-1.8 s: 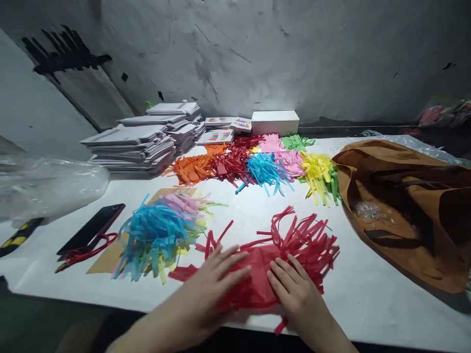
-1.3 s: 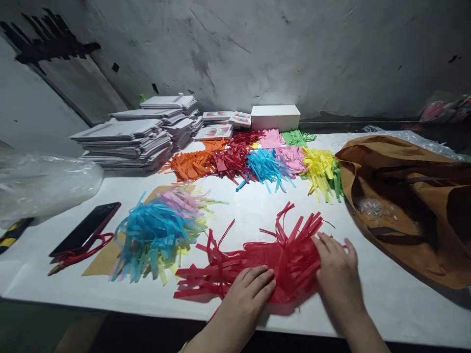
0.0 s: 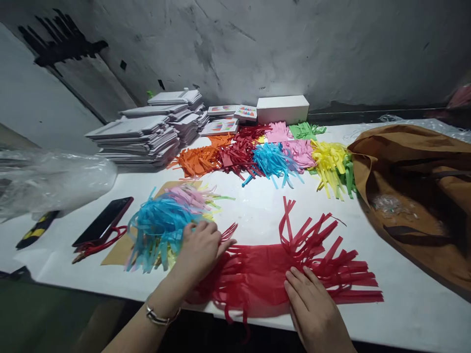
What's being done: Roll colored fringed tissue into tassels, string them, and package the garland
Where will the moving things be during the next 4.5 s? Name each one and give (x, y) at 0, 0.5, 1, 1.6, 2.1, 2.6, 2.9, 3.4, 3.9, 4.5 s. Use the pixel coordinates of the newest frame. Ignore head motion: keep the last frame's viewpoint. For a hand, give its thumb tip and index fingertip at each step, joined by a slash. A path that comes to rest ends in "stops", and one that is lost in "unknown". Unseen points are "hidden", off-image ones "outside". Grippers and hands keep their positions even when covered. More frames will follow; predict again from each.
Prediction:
red fringed tissue sheet: (263, 278) (274, 271) (276, 267) (275, 263) (278, 261) (281, 260) (279, 259) (275, 258) (271, 269) (269, 268)
left hand: (233, 236)/(219, 242) (268, 281)/(280, 276) (263, 282)/(278, 274) (256, 281)/(273, 271) (256, 282)/(273, 272) (257, 280)/(272, 271) (253, 277)/(269, 269) (257, 277)/(273, 267) (268, 298)/(272, 283) (261, 289)/(266, 284)
right hand: (300, 297)/(282, 285) (304, 273)/(288, 247) (391, 271)/(382, 245) (304, 312)/(295, 305) (308, 285)/(307, 270) (307, 279)/(299, 272) (304, 272)/(297, 273) (390, 274)/(388, 269) (292, 292)/(280, 291) (295, 277)/(285, 279)

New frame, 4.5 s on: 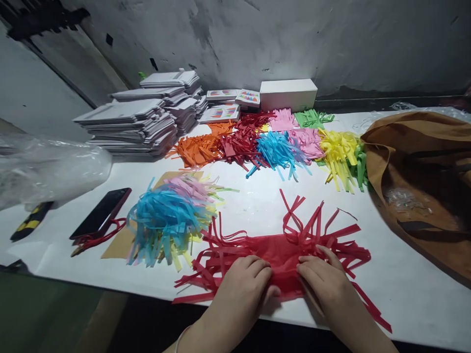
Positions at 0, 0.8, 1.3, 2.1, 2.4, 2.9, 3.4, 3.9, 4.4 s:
red fringed tissue sheet: (278, 263) (269, 251) (271, 252) (273, 250) (272, 250) (277, 254) (276, 253) (269, 253) (279, 251)
left hand: (270, 284)/(274, 278) (257, 243)/(254, 252) (264, 261)/(270, 261) (257, 247)/(255, 253) (262, 254)/(263, 253) (262, 261)/(263, 267) (258, 259)/(264, 262) (265, 258)/(265, 265) (263, 256)/(264, 262)
right hand: (307, 273)/(295, 275) (291, 259)/(276, 254) (286, 265)/(274, 258) (297, 250)/(285, 246) (281, 256)/(279, 267) (305, 262)/(292, 265) (294, 255)/(285, 257) (276, 259)/(276, 272) (305, 260)/(294, 261)

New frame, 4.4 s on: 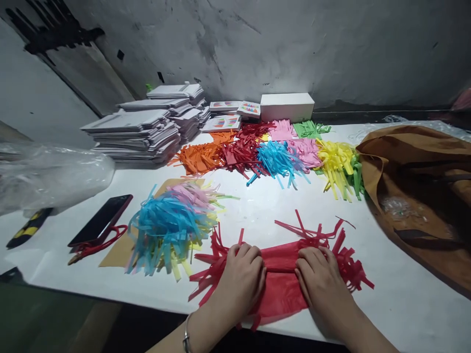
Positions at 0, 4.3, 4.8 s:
left hand: (263, 265)/(264, 271) (419, 205)/(413, 200) outside/(449, 249)

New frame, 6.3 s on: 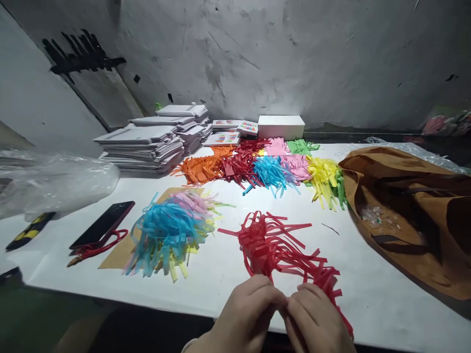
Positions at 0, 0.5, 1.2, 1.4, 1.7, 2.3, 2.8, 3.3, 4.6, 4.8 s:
red fringed tissue sheet: (288, 312) (197, 239) (186, 223) stops
red fringed tissue sheet: (274, 250) (275, 254) (274, 276) (274, 275) (320, 248) (279, 292) (280, 291) (274, 287) (271, 282) (271, 280)
left hand: (277, 306)/(288, 312) (153, 220)/(154, 215) (262, 266)/(268, 267) (259, 257)/(265, 258) (256, 228)/(261, 229) (267, 297)/(279, 291) (261, 295)/(276, 289) (252, 281)/(256, 293) (248, 273)/(254, 280) (248, 265)/(250, 273)
right hand: (291, 308)/(283, 315) (274, 279)/(274, 263) (292, 292)/(276, 280) (298, 283)/(281, 269) (344, 271)/(324, 245) (301, 294)/(288, 278) (311, 307)/(299, 284) (296, 288)/(290, 292) (291, 274)/(283, 279) (290, 263)/(290, 276)

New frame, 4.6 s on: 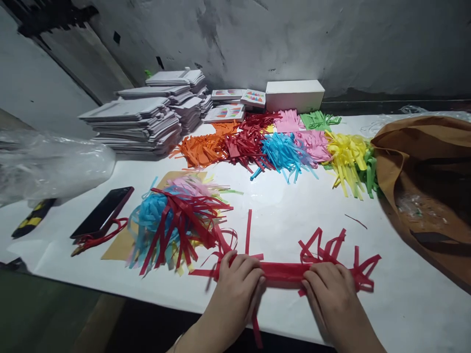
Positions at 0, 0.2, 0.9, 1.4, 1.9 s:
red fringed tissue sheet: (283, 273) (282, 270) (274, 280) (285, 278) (275, 281)
left hand: (261, 273)/(267, 280) (260, 263)/(262, 270) (270, 276)/(269, 286) (262, 273)/(267, 280) (271, 277)/(272, 286)
right hand: (311, 277)/(301, 280) (309, 263)/(308, 275) (290, 281)/(284, 293) (308, 270)/(306, 275) (284, 280)/(280, 291)

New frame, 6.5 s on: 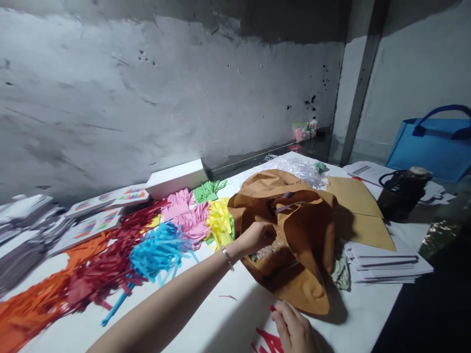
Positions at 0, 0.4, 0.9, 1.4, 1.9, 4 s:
red fringed tissue sheet: (274, 329) outside hidden hidden hidden hidden
left hand: (281, 232)/(275, 238) outside unknown
right hand: (277, 313)/(274, 321) outside unknown

